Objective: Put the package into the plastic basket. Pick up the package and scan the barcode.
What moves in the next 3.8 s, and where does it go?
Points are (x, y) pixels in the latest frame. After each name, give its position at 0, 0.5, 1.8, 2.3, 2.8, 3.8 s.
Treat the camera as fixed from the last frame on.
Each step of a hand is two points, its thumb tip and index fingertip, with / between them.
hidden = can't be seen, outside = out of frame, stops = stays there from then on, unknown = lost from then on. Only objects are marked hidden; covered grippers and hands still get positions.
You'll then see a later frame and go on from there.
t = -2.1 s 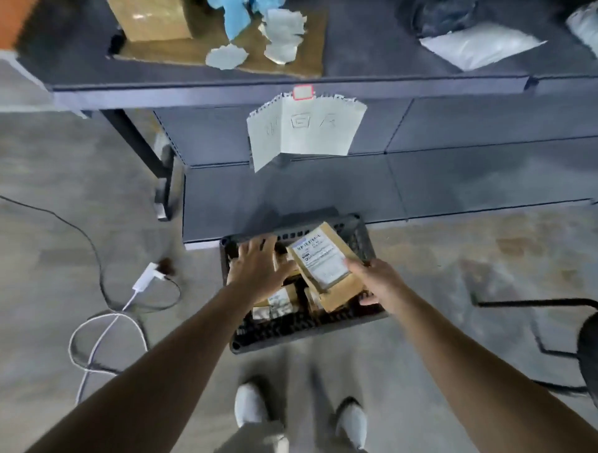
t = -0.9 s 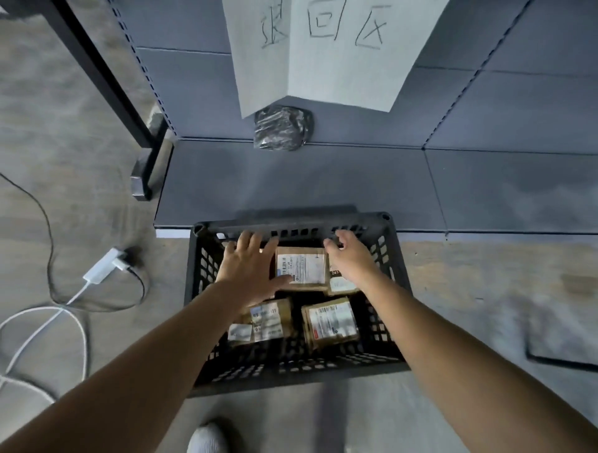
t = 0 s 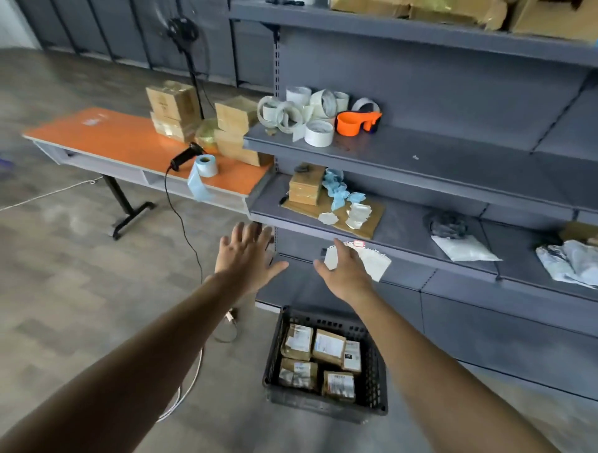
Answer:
yellow-taped package: (207, 135) (207, 135) (207, 135) (207, 135) (209, 129) (196, 122)
left hand: (287, 261)/(268, 226) (62, 241)/(50, 204) (112, 110)/(115, 100) (135, 105)/(142, 99) (166, 121)/(171, 117) (151, 111)/(162, 110)
right hand: (315, 259)/(336, 237) (99, 235)/(135, 208) (134, 113)/(156, 108) (152, 111)/(176, 105) (185, 126)/(208, 116) (164, 114)/(188, 115)

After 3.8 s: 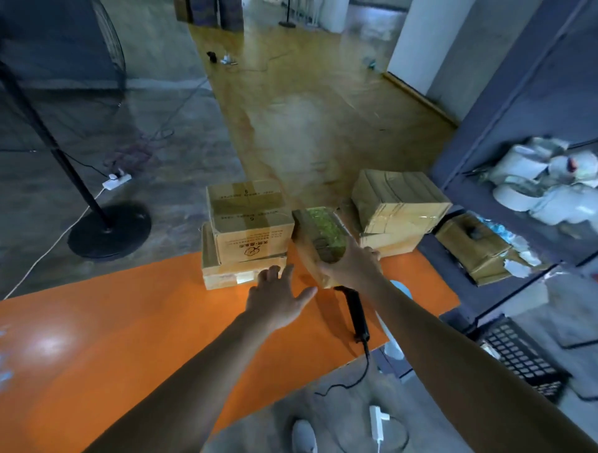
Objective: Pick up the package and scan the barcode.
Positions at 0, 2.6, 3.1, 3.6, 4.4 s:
yellow-taped package: (323, 241) hidden hidden (292, 307) (290, 309)
black barcode scanner: (355, 309) (356, 300) (374, 285) (334, 301) (327, 308)
right hand: (316, 271)/(344, 244) (352, 307)/(358, 302) (361, 289)/(369, 283) (314, 291)/(316, 298) (312, 298)/(314, 304)

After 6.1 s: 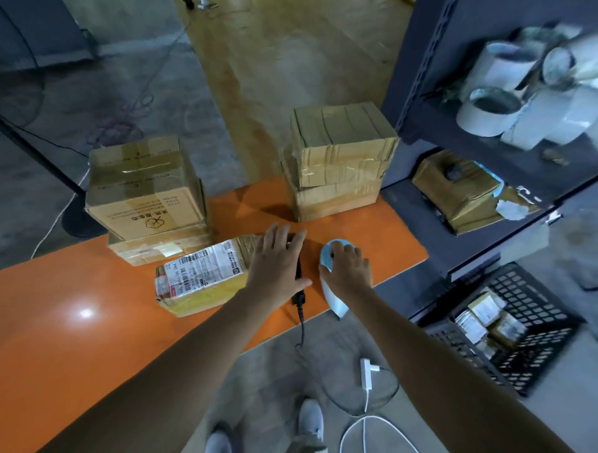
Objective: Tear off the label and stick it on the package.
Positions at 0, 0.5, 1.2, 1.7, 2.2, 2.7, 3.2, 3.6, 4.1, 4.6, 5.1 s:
blue label roll: (336, 259) (332, 255) (311, 219) (296, 210) (293, 216) (296, 223) (294, 232) (298, 238) (330, 247) (345, 256) (338, 260)
small white label: hidden hidden hidden hidden hidden hidden (295, 220) (294, 217) (303, 226) (306, 241) (293, 241)
left hand: (312, 277)/(301, 226) (314, 265)/(306, 231) (317, 239)/(293, 192) (297, 233)/(284, 184) (286, 238)/(286, 189) (289, 238)/(285, 191) (279, 217)/(279, 212) (272, 211)/(277, 213) (282, 221)/(285, 221) (291, 243)/(292, 239) (275, 243)/(282, 242)
right hand: (321, 263)/(334, 246) (334, 257)/(338, 232) (322, 231)/(334, 195) (313, 228)/(310, 190) (316, 203)/(315, 197) (322, 204)/(322, 209) (318, 209)/(316, 213) (307, 239)/(321, 185) (337, 249)/(348, 201) (347, 267)/(350, 266) (324, 242)/(325, 246)

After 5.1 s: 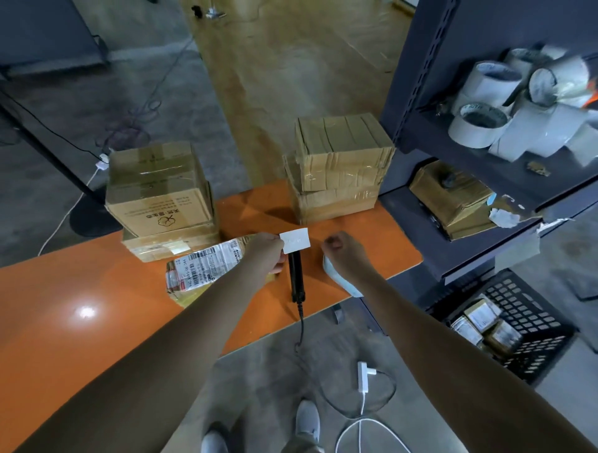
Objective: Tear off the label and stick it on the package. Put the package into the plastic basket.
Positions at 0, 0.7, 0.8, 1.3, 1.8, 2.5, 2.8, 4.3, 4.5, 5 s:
yellow-taped package: (217, 269) (217, 269) (217, 269) (217, 269) (217, 269) (220, 269) (219, 271) outside outside outside
small white label: (294, 240) (228, 256) (230, 259) (236, 260) (237, 261) (240, 259) (239, 261) outside outside outside
left hand: (278, 242)/(285, 241) (206, 261)/(210, 264) (209, 263)/(211, 266) (211, 273)/(209, 270) (217, 268)/(219, 256) (199, 274)/(179, 251) (203, 288)/(174, 256) outside outside outside
right hand: (323, 243)/(325, 246) (246, 247)/(250, 259) (246, 248)/(250, 260) (254, 247)/(257, 260) (251, 250)/(255, 255) (254, 244)/(267, 239) (256, 246)/(260, 245) outside outside outside

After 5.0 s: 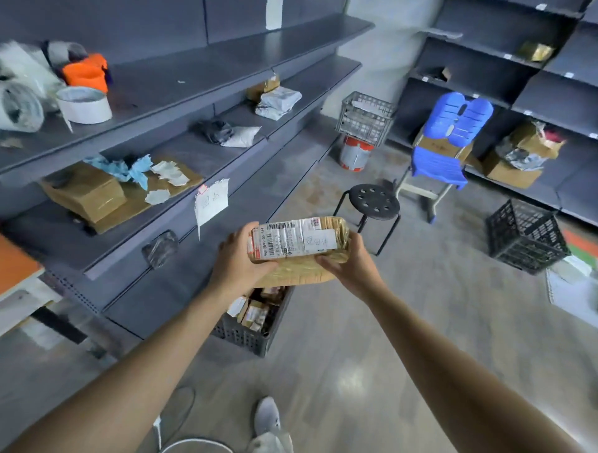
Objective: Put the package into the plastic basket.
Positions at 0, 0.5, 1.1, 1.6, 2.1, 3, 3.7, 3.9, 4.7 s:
yellow-taped package: (298, 250) (265, 203) (280, 245) (273, 257) (266, 265) (268, 266) (269, 267) (268, 267) (289, 210)
small white label: (320, 240) (278, 193) (280, 234) (261, 254) (256, 263) (258, 266) hidden hidden hidden
left hand: (274, 264)/(258, 223) (253, 217)/(231, 202) (280, 254)/(262, 254) (276, 266)/(277, 272) (270, 272)/(276, 274) (263, 279)/(253, 274) (266, 280)/(255, 271) (266, 277)/(258, 271) (247, 220)/(217, 211)
right hand: (316, 259)/(339, 235) (281, 205)/(290, 189) (287, 240)/(284, 229) (264, 250)/(256, 241) (255, 259)/(244, 254) (254, 260)/(248, 257) (258, 268)/(251, 261) (259, 266)/(249, 260) (250, 207)/(235, 193)

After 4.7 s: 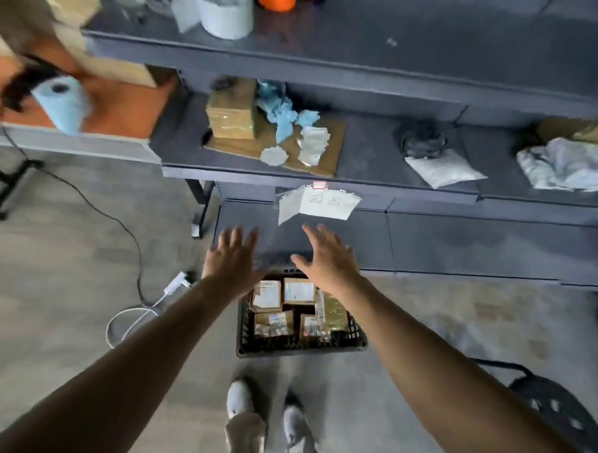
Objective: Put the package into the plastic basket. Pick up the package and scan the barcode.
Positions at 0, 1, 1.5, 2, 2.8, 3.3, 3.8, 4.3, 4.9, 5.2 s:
left hand: (269, 262)/(255, 221) outside outside outside outside outside outside outside outside outside
right hand: (291, 254)/(306, 222) outside outside outside outside outside outside outside outside outside

